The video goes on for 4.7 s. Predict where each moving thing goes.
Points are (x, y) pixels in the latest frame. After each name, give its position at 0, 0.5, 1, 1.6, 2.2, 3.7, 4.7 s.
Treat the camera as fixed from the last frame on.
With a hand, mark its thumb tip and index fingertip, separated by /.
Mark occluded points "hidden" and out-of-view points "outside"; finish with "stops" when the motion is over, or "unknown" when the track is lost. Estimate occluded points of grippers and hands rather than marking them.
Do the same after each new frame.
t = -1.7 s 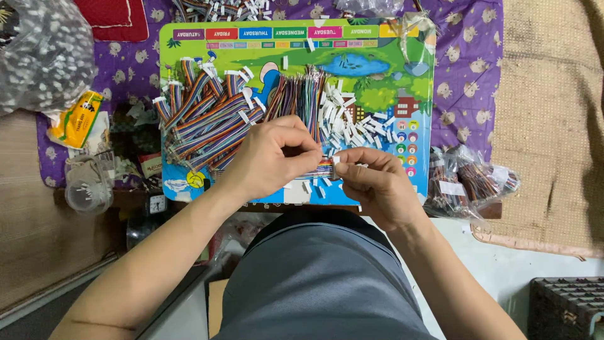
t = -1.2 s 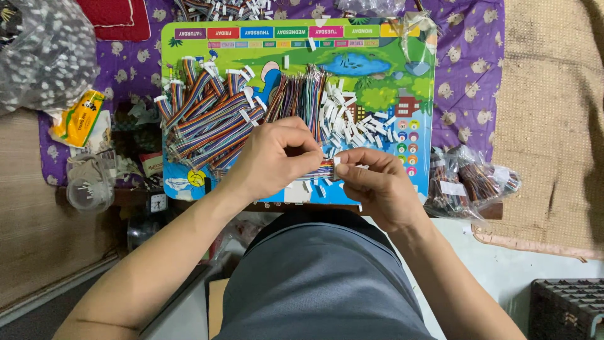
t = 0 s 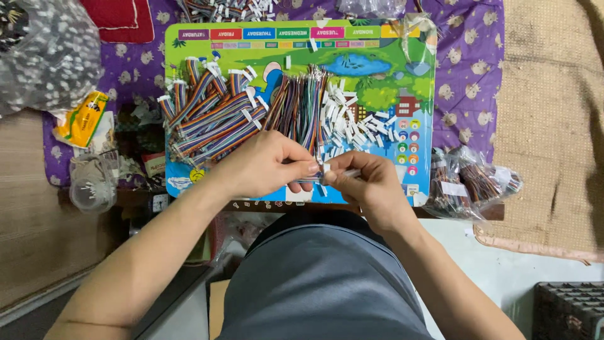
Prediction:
rainbow ribbon cable: (274, 174) (273, 163) (274, 150) (232, 134) (234, 147) stops
rainbow ribbon cable: hidden hidden hidden hidden hidden (286, 100) (304, 190)
small white plastic connector: (327, 169) (328, 168) (330, 155) (265, 115) hidden (261, 119) (261, 119)
left hand: (312, 171)/(315, 186) (313, 169)/(312, 187) (313, 159)/(312, 170) (257, 124)/(260, 127) (270, 141)/(265, 149) (316, 135)/(323, 137) (332, 166)/(340, 165)
right hand: (327, 176)/(329, 175) (327, 172)/(329, 169) (331, 161)/(331, 158) (339, 154)/(336, 152) (336, 152)/(330, 151) (316, 158)/(319, 165) (325, 133)/(334, 166)

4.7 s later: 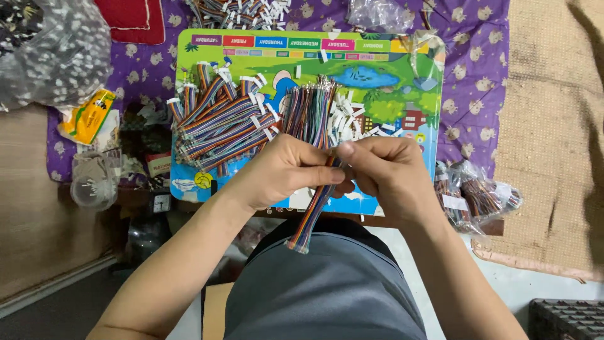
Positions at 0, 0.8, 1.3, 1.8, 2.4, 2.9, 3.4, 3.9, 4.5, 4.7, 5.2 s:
rainbow ribbon cable: (317, 200) (291, 197) (295, 194) (292, 191) (290, 191) (291, 207) (288, 209) (286, 206) (282, 203) (284, 201) (284, 195)
left hand: (346, 178)/(354, 177) (343, 163)/(344, 179) (342, 162)/(343, 172) (339, 157)/(342, 172) (330, 164)/(330, 181) (341, 187)/(339, 199) (336, 204)/(334, 212) (333, 203)/(331, 210) (327, 200)/(328, 205) (326, 199)/(328, 204) (323, 190)/(327, 198)
right hand: (341, 145)/(348, 178) (347, 143)/(340, 148) (362, 145)/(345, 174) (359, 143)/(348, 173) (364, 176)/(344, 158) (345, 179)/(339, 172) (344, 193)/(335, 184) (354, 194)/(344, 183) (348, 193)/(340, 183) (349, 193)/(342, 183) (344, 187)/(341, 182)

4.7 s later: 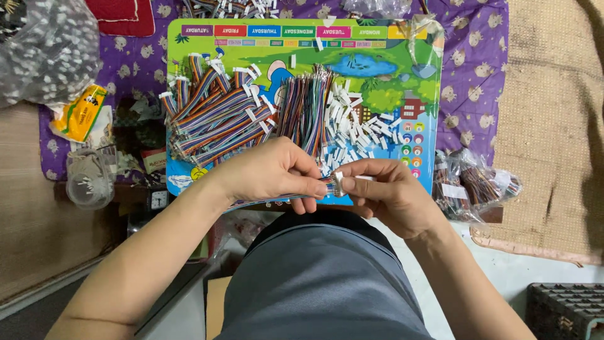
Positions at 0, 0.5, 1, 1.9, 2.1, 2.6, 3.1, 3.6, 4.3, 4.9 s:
rainbow ribbon cable: (279, 196) (279, 190) (275, 176) (269, 177) (275, 174) (272, 171) (268, 162) (265, 162) hidden hidden
small white plastic connector: (339, 180) (337, 175) (332, 167) (328, 172) (335, 168) (334, 163) (335, 161) (330, 161) hidden hidden
left hand: (323, 194)/(325, 199) (319, 185)/(324, 193) (320, 176)/(324, 186) (315, 177)/(318, 188) (314, 180)/(319, 186) (318, 170)/(321, 174) (323, 169)/(312, 170) (321, 170)/(309, 172) (270, 139)/(267, 145) (332, 151)/(325, 173)
right hand: (346, 186)/(339, 176) (340, 180)/(338, 175) (331, 172)/(332, 169) (327, 177)/(330, 177) (335, 175)/(338, 174) (335, 170)/(336, 168) (336, 166)/(336, 164) (330, 165)/(329, 163) (343, 155)/(332, 156) (321, 171)/(323, 181)

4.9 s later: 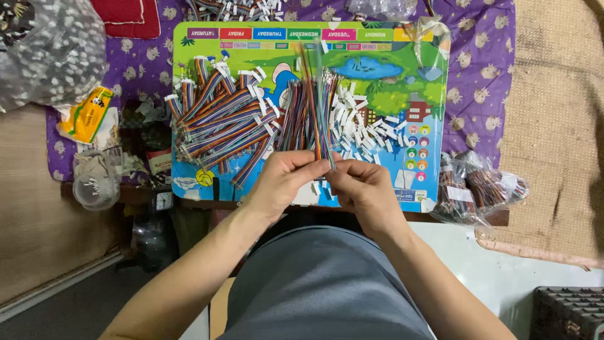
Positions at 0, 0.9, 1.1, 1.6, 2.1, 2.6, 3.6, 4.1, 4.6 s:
rainbow ribbon cable: (317, 111) (307, 156) (328, 195) (326, 202) (325, 202) (302, 188) (301, 206) stops
left hand: (339, 156)/(332, 178) (310, 106)/(324, 117) (355, 171)/(349, 184) (356, 177)/(358, 186) (359, 178)/(361, 183) (344, 154)/(345, 170) (340, 192)/(336, 201) (345, 196)/(343, 202) (347, 198)/(346, 202)
right hand: (327, 174)/(329, 185) (342, 194)/(345, 214) (358, 139)/(370, 180) (360, 150)/(375, 189) (345, 155)/(341, 160) (371, 163)/(351, 136) (353, 164)/(339, 159) (351, 169)/(340, 152) (349, 195)/(340, 183)

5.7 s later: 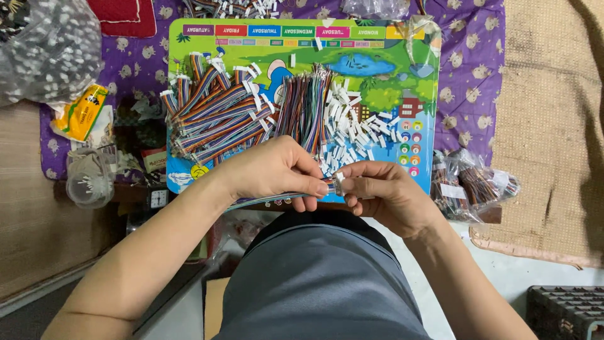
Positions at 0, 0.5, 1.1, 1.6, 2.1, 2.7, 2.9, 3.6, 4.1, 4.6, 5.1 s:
rainbow ribbon cable: (279, 196) (278, 190) (276, 174) (268, 170) (272, 168) (281, 171) (285, 171) (283, 153) (279, 149) stops
small white plastic connector: (340, 179) (338, 177) (335, 174) (336, 170) (332, 167) (336, 167) (337, 168) (335, 167) stops
left hand: (322, 192)/(324, 197) (321, 191)/(326, 195) (319, 187)/(323, 192) (319, 183)/(322, 190) (320, 180)/(323, 188) (319, 161)/(323, 172) (321, 163)/(325, 174) (318, 171)/(322, 185) (323, 168)/(321, 176) (321, 157)/(322, 162) (319, 160)/(317, 169)
right hand: (348, 187)/(339, 179) (346, 185)/(338, 177) (340, 180)/(336, 175) (341, 180)/(337, 175) (329, 176)/(332, 174) (337, 175)/(337, 172) (336, 176)/(336, 174) (332, 177)/(335, 175) (332, 169)/(333, 166) (336, 171)/(336, 169) (334, 175)/(335, 171)

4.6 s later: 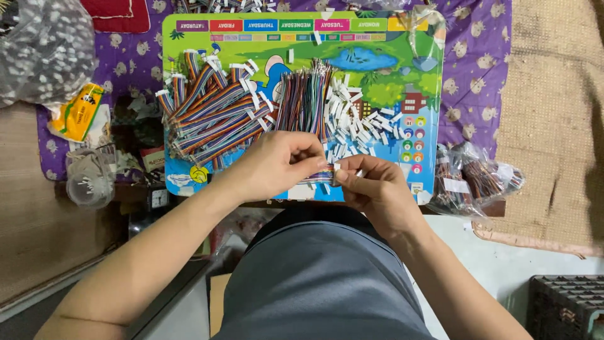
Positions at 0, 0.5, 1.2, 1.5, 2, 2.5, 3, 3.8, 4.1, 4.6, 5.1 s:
rainbow ribbon cable: (276, 178) (274, 174) (268, 180) (208, 118) (200, 120) stops
rainbow ribbon cable: hidden hidden hidden hidden (287, 110) (301, 106) (324, 108) (299, 144) (316, 193) (315, 199) (308, 206)
small white plastic connector: (337, 169) (334, 169) (324, 174) (293, 150) (247, 116) stops
left hand: (321, 161)/(322, 166) (319, 164)/(317, 173) (312, 178)/(314, 180) (252, 111)/(248, 105) (280, 138)/(281, 143) (314, 156)/(320, 162) (338, 160)/(339, 170) (287, 88)/(303, 92) (346, 167)/(348, 176) (341, 175)/(338, 187) (349, 178)/(348, 187)
right hand: (336, 173)/(336, 171) (335, 178)/(336, 174) (323, 182)/(326, 182) (345, 152)/(342, 155) (315, 153)/(305, 161) (311, 170)/(320, 186) (326, 179)/(333, 195) (316, 203)/(325, 224) (358, 140)/(370, 180) (353, 148)/(359, 177) (333, 142)/(331, 163)

